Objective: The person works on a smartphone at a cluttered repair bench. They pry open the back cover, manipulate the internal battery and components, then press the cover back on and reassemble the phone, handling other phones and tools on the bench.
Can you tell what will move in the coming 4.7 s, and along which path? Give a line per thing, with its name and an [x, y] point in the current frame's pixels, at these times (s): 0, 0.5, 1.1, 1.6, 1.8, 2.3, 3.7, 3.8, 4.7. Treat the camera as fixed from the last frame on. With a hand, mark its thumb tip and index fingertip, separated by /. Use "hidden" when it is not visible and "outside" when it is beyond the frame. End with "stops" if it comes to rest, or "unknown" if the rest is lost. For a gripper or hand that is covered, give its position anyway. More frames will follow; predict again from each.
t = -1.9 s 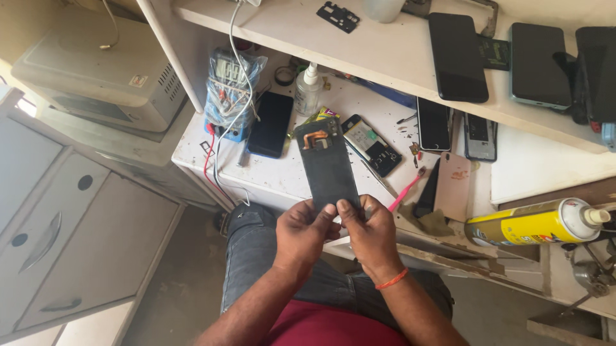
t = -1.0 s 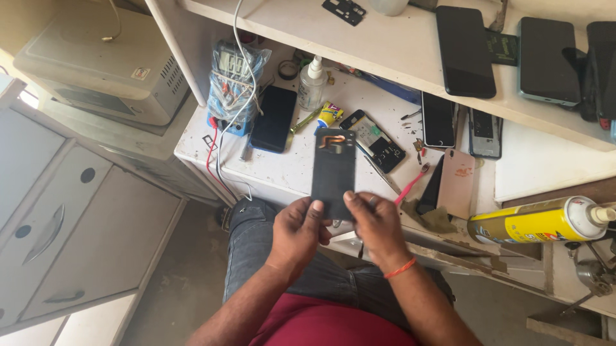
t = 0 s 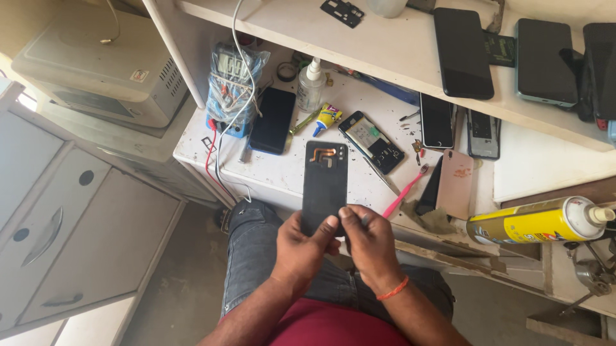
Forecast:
black phone back cover: [324, 188] [343, 209] [346, 241] [349, 250] [351, 248] [355, 243] [362, 238] stops
left hand: [334, 220]/[330, 219] [349, 242]/[349, 237] [331, 185]/[316, 199] [322, 178]/[324, 197] [326, 191]/[328, 196] [331, 205]/[325, 201] [323, 159]/[317, 187] [325, 169]/[320, 184] [334, 193]/[328, 189]
right hand: [344, 210]/[335, 217] [371, 171]/[363, 181] [357, 190]/[354, 200] [351, 197]/[348, 210] [356, 196]/[353, 208] [355, 196]/[350, 207] [353, 208]/[349, 209] [353, 208]/[348, 210] [347, 203]/[346, 204]

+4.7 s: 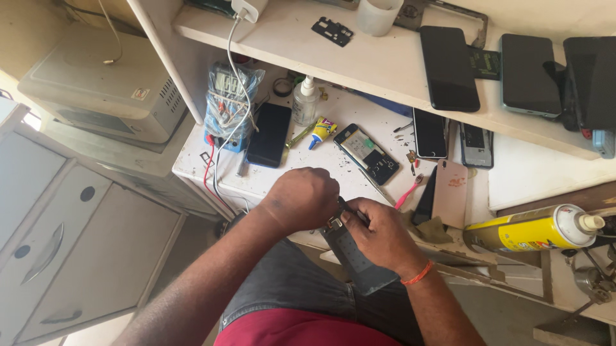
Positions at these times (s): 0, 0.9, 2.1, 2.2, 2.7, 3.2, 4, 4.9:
black phone back cover: [358, 247] [354, 239] [351, 238] [350, 238] [355, 232] [351, 239] [359, 231] [382, 226]
left hand: [332, 204]/[325, 200] [287, 181]/[279, 191] [325, 196]/[321, 198] [324, 197]/[324, 199] [318, 196]/[327, 186] [327, 197]/[328, 207] [334, 199]/[327, 198] [352, 180]/[354, 172]
right hand: [344, 214]/[343, 215] [350, 208]/[344, 209] [354, 207]/[347, 208] [353, 208]/[346, 207] [364, 203]/[358, 202] [360, 212]/[353, 206] [353, 203]/[347, 200] [388, 193]/[381, 191]

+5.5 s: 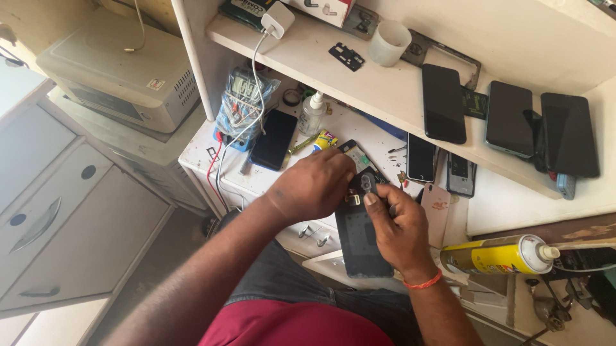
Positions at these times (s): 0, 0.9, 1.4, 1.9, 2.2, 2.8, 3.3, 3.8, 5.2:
black phone back cover: [364, 226] [376, 197] [348, 182] [336, 189] [315, 213] [339, 209] [350, 199] [342, 206] [348, 204]
thin metal pry tool: hidden hidden [371, 232] [351, 253] [359, 258] [343, 270] [344, 269] [343, 272] [337, 275]
left hand: [344, 180]/[345, 172] [350, 235]/[352, 240] [295, 176]/[305, 192] [301, 202]/[305, 193] [275, 176]/[291, 190] [314, 159]/[318, 155] [335, 217]/[327, 168] [316, 165]/[316, 160] [324, 189]/[326, 195]
right hand: [369, 197]/[365, 196] [400, 173]/[397, 169] [378, 186]/[381, 192] [360, 203]/[360, 209] [368, 203]/[348, 208] [364, 200]/[324, 213] [381, 196]/[348, 206] [373, 197]/[330, 202] [378, 202]/[331, 213]

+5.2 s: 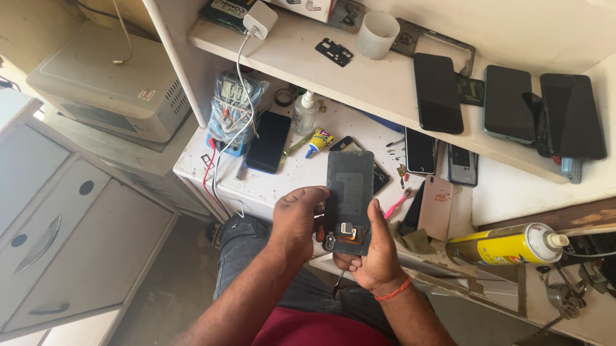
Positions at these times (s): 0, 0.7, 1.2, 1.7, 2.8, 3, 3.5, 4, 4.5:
black phone back cover: [348, 203] [351, 205] [349, 204] [343, 212] [342, 215] [347, 212] [337, 216] [328, 228] [358, 211]
left hand: [323, 189]/[326, 194] [327, 194]/[332, 197] [325, 194]/[329, 193] [319, 182]/[321, 182] [318, 176]/[324, 175] [322, 179]/[328, 181] [317, 161]/[322, 181] [342, 171]/[334, 180] [335, 197]/[338, 189]
right hand: [378, 199]/[331, 213] [382, 202]/[336, 212] [380, 204]/[338, 220] [375, 209]/[324, 214] [375, 212]/[329, 216] [380, 209]/[332, 211] [370, 212]/[323, 225] [356, 219]/[318, 239] [391, 208]/[346, 208]

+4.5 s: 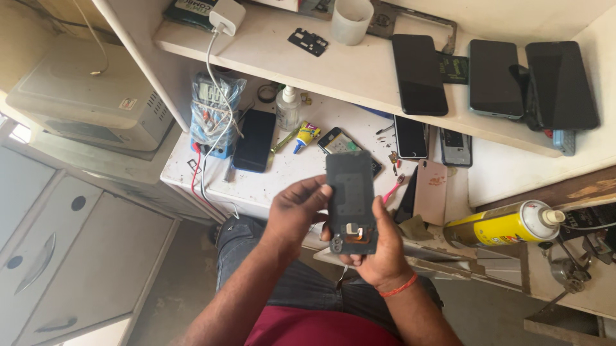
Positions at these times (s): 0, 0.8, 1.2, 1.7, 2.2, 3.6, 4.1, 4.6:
black phone back cover: [351, 203] [362, 192] [367, 189] [377, 186] [392, 188] [393, 201] [402, 198] [385, 204]
thin metal pry tool: [345, 270] [364, 257] [367, 257] [364, 258] [368, 259] hidden hidden hidden
left hand: [327, 191]/[331, 182] [337, 215]/[337, 206] [335, 218]/[339, 224] [336, 210]/[338, 222] [330, 209]/[338, 198] [328, 194]/[328, 196] [322, 193]/[320, 203] [332, 188]/[332, 189]
right hand: [384, 197]/[339, 201] [391, 191]/[357, 202] [389, 190]/[361, 200] [381, 195]/[362, 206] [368, 202]/[355, 203] [360, 206]/[356, 199] [368, 202]/[366, 197] [351, 207]/[350, 199]

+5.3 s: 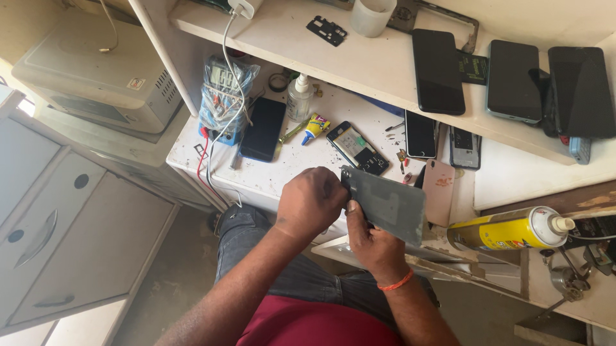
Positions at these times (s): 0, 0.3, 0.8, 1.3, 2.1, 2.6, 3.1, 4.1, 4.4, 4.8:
black phone back cover: [383, 205] [402, 201] [408, 194] [399, 200] [408, 198] [415, 189] [384, 188] [335, 173] [268, 173] [292, 174]
thin metal pry tool: hidden hidden hidden hidden hidden [373, 249] [370, 248] [355, 257] [348, 227] [341, 196]
left hand: [341, 188]/[335, 188] [336, 183]/[328, 183] [341, 183]/[340, 189] [341, 188]/[340, 190] [345, 186]/[343, 186] [344, 188]/[342, 203] [324, 168]/[331, 189] [304, 163]/[327, 173] [294, 176]/[298, 163] [314, 192]/[309, 183]
right hand: [352, 203]/[352, 196] [365, 198]/[366, 187] [372, 196]/[371, 185] [362, 202]/[361, 193] [370, 201]/[369, 188] [382, 191]/[379, 182] [388, 190]/[372, 189] [361, 206]/[348, 219] [330, 226]/[331, 233] [332, 155]/[332, 155]

